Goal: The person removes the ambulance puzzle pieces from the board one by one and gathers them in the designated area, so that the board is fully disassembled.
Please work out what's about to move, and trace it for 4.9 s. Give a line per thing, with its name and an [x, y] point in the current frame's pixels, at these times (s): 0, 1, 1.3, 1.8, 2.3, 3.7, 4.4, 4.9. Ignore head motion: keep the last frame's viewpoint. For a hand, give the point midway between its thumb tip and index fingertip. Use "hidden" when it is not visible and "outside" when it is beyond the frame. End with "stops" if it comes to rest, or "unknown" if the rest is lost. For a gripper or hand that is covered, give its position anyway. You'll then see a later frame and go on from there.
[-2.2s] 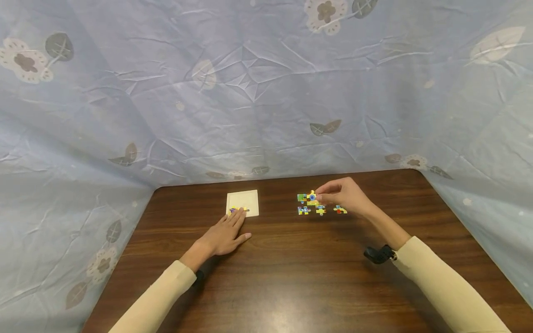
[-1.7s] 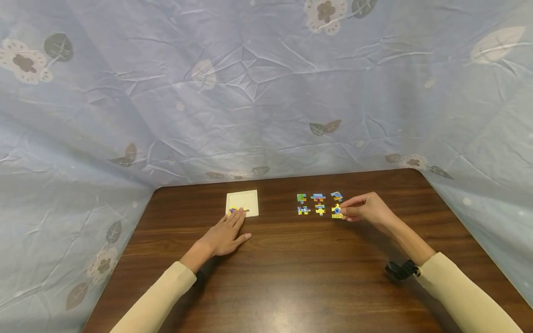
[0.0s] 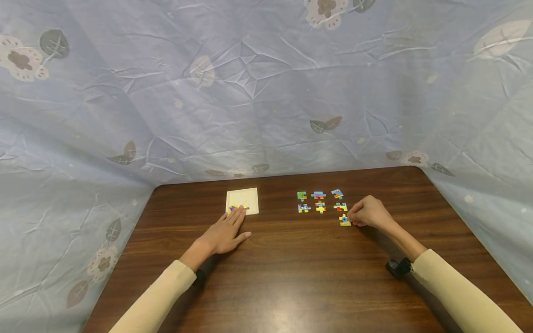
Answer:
right hand: [347, 218] [346, 206] [329, 184] [280, 179] [256, 187] [242, 209] [242, 209] [243, 202]

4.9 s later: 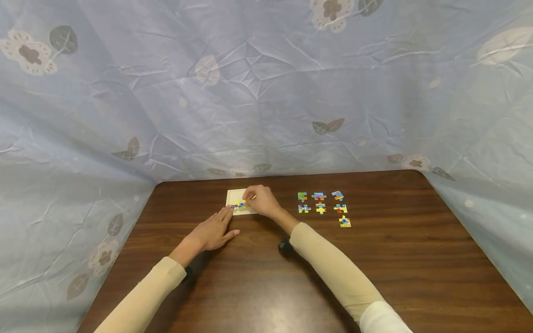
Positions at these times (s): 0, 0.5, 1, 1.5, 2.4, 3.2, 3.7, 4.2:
yellow and blue edge puzzle piece: [242, 205] [244, 201] [260, 199] [300, 201] [323, 221] stops
right hand: [244, 201] [247, 198] [263, 196] [303, 199] [326, 217] [328, 220] [326, 219] [327, 210]

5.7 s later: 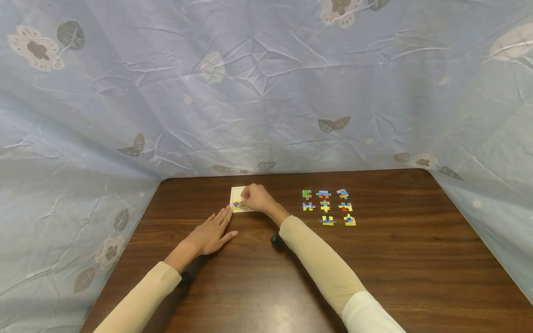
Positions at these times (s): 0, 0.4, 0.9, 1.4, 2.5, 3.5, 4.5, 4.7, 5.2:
yellow and blue corner puzzle piece: [236, 205] [237, 205] [236, 205] [236, 205] [237, 198] [293, 199] [310, 216] stops
right hand: [241, 201] [238, 203] [237, 204] [237, 204] [238, 195] [295, 195] [312, 212] stops

